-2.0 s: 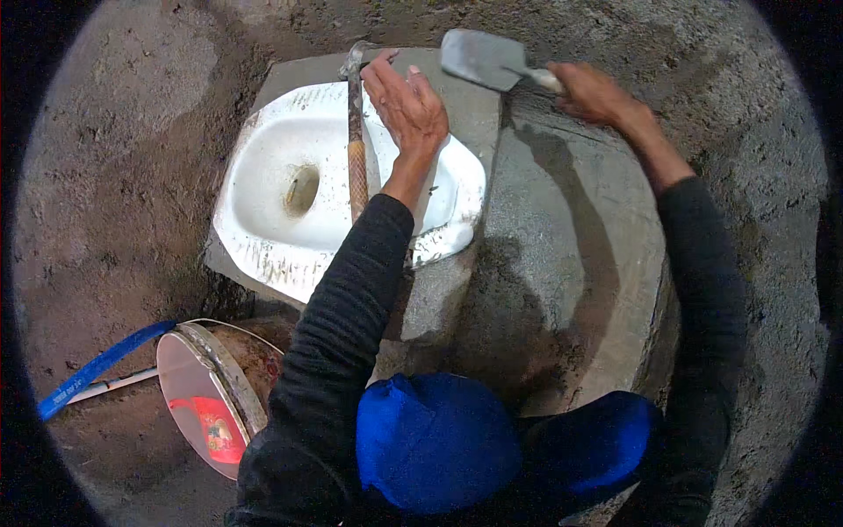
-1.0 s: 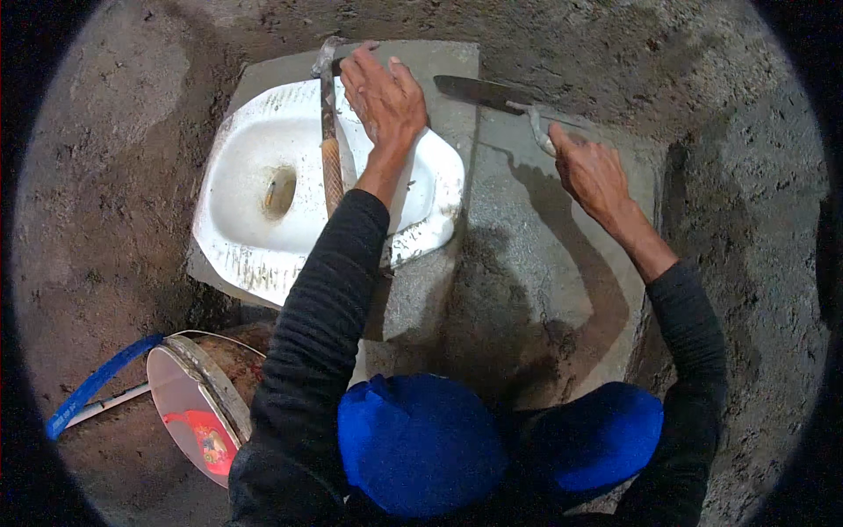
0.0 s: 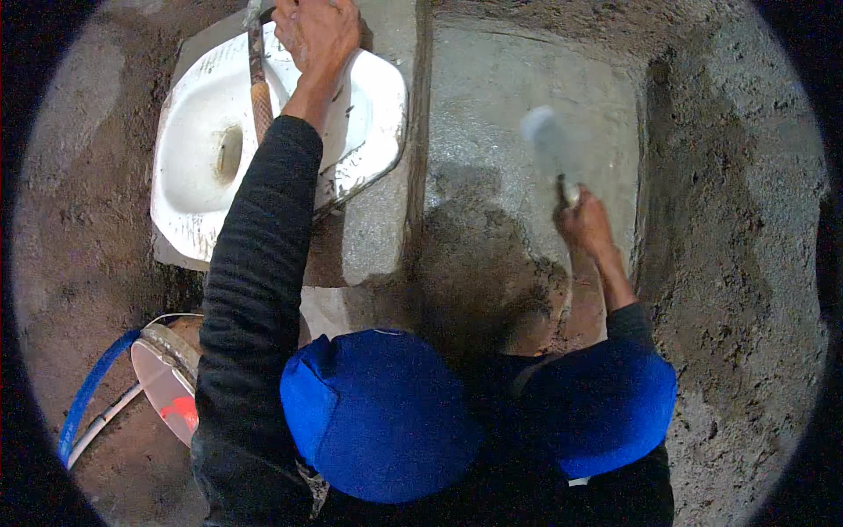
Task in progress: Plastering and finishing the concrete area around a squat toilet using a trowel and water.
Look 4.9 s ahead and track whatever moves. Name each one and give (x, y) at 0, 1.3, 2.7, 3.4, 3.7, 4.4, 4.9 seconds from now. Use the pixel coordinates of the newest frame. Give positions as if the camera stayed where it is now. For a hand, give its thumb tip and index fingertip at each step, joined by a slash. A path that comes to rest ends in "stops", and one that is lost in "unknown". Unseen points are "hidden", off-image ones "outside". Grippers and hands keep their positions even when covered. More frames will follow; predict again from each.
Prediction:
metal trowel with wooden handle: (553, 158) (553, 52) (532, 370) (545, 392) (541, 368) (545, 159) (532, 204)
left hand: outside outside (545, 471)/(549, 456) (511, 470)/(512, 457) (483, 463)/(482, 450) (514, 462)/(510, 443) (498, 460)/(491, 440)
right hand: (562, 214)/(568, 194) (588, 94)/(583, 76) (551, 386)/(553, 386) (491, 387)/(503, 390) (492, 381)/(517, 380) (548, 190)/(556, 172) (546, 243)/(542, 217)

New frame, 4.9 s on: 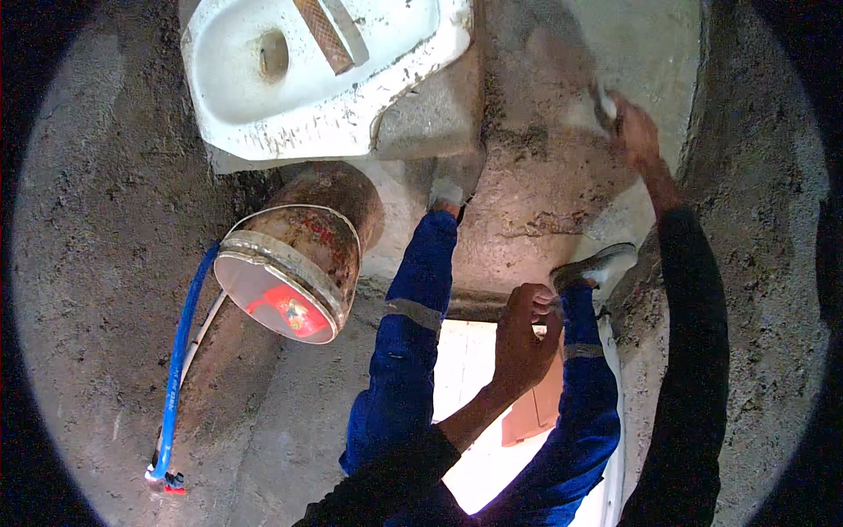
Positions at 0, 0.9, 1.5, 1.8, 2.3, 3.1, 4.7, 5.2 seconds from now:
metal trowel with wooden handle: (586, 82) (564, 133) (555, 209) (620, 134) (563, 143) (535, 133) (503, 237) (566, 233)
left hand: (547, 314)/(543, 295) (553, 318)/(550, 302) (542, 313)/(534, 295) (539, 314)/(532, 297) (534, 319)/(527, 298) (531, 315)/(527, 295) (461, 412)/(455, 408) (464, 352)/(457, 348)
right hand: (598, 120)/(596, 95) (597, 169)/(599, 149) (580, 207)/(578, 189) (599, 196)/(615, 177) (569, 196)/(584, 171) (563, 178)/(563, 154) (500, 284)/(520, 262) (525, 254)/(517, 254)

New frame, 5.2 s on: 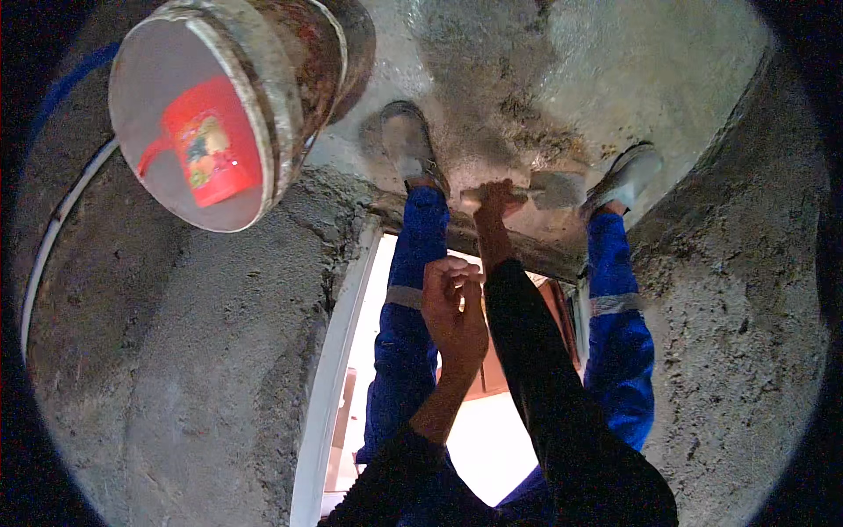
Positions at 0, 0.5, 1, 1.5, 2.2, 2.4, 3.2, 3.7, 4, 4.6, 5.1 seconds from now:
metal trowel with wooden handle: (540, 191) (512, 148) (420, 103) (534, 154) (589, 180) (517, 157) (541, 166) (463, 131) (458, 116) (487, 96) (501, 112)
left hand: (452, 283)/(444, 276) (441, 273)/(432, 264) (457, 270)/(449, 264) (443, 278)/(436, 270) (461, 284)/(455, 276) (435, 285)/(427, 277) (438, 286)/(430, 275) (444, 279)/(435, 270) (446, 278)/(436, 270) (434, 276)/(425, 269) (435, 279)/(427, 269)
right hand: (489, 202)/(478, 201) (481, 186)/(498, 180) (413, 146)/(432, 127) (506, 178)/(506, 174) (549, 198)/(561, 197) (491, 191)/(508, 183) (474, 193)/(487, 189) (453, 172)/(475, 159) (455, 168)/(474, 147) (488, 136)/(509, 121) (485, 161)/(502, 146)

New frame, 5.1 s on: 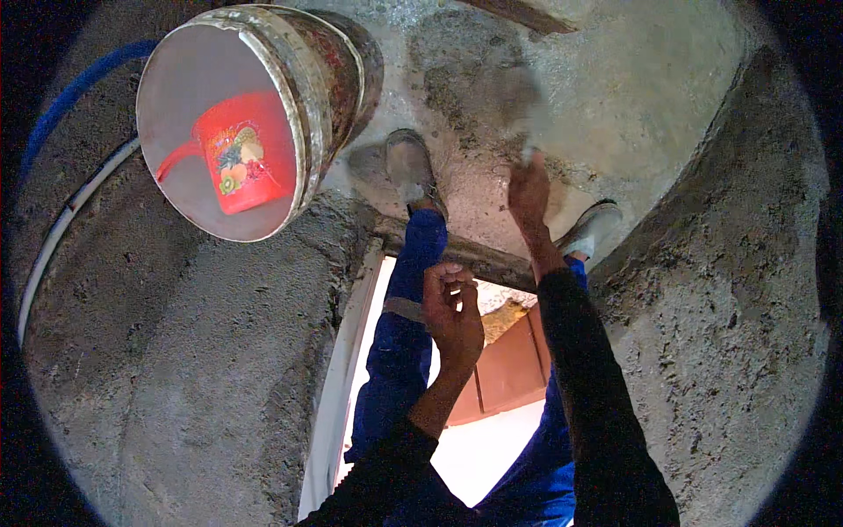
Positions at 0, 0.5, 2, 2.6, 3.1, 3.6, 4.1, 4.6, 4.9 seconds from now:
metal trowel with wooden handle: (522, 119) (525, 94) (464, 127) stops
red plastic water dipper: (244, 153) (244, 153) (288, 123) (270, 162) outside hidden (231, 2) (265, 106) (194, 172)
left hand: (460, 285)/(452, 275) (470, 276)/(461, 264) (308, 127)/(255, 119) (211, 192)/(209, 185) (248, 332)/(233, 320) (358, 329)/(324, 317) (385, 358)/(356, 344) (402, 356)/(371, 340) (387, 366)/(355, 354)
right hand: (507, 169)/(523, 153) (531, 150)/(545, 127) (257, 113)/(267, 98) (228, 127)/(239, 114) outside unknown

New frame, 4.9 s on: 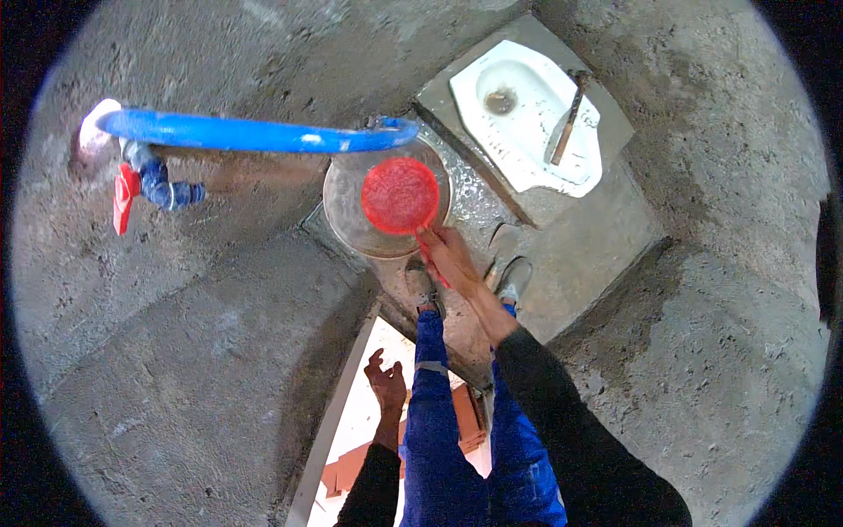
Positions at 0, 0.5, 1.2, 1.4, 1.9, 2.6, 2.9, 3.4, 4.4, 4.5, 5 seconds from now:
red plastic water dipper: (400, 199) (558, 91) (538, 128) (410, 227) (407, 203) (557, 190) (632, 54) (487, 169) (461, 195) (507, 191) (666, 172)
left hand: (397, 364)/(382, 348) (403, 366)/(386, 351) (404, 369)/(389, 352) (388, 377)/(374, 361) (408, 373)/(393, 354) (396, 372)/(383, 357) (413, 370)/(397, 353) (407, 375)/(392, 359) (395, 373)/(383, 356) (391, 372)/(379, 354) (420, 371)/(409, 353)
right hand: (420, 228)/(422, 248) (592, 112)/(575, 123) (577, 175)/(562, 189) (431, 271)/(436, 258) (398, 228)/(404, 227) (560, 216)/(551, 220) (594, 77)/(604, 82) (487, 234)/(500, 205) (483, 236)/(472, 252) (527, 233)/(510, 246) (665, 210)/(658, 197)

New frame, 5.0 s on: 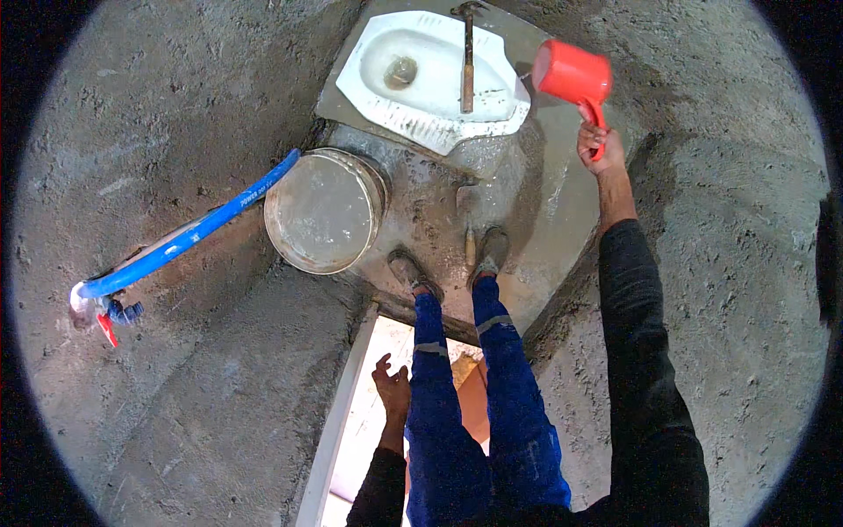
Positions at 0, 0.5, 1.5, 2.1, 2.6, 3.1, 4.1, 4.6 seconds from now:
metal trowel with wooden handle: (469, 220) (469, 220) (469, 220) (469, 220) (469, 220) (463, 223) (457, 299) (483, 321)
red plastic water dipper: (573, 75) (406, 135) (330, 216) (549, 56) (509, 109) (484, 140) (392, 294) (310, 205)
left hand: (405, 368)/(389, 355) (399, 371)/(383, 358) (380, 360)/(360, 350) (531, 309)/(502, 311) (530, 261)/(514, 267) (477, 231)/(460, 233) (455, 258)/(459, 266) (488, 296)/(491, 286)
right hand: (593, 117)/(577, 106) (446, 177)/(445, 183) (370, 223)/(386, 240) (595, 71)/(592, 70) (556, 108)/(565, 109) (521, 124)/(520, 119) (433, 261)/(423, 264) (330, 179)/(319, 178)

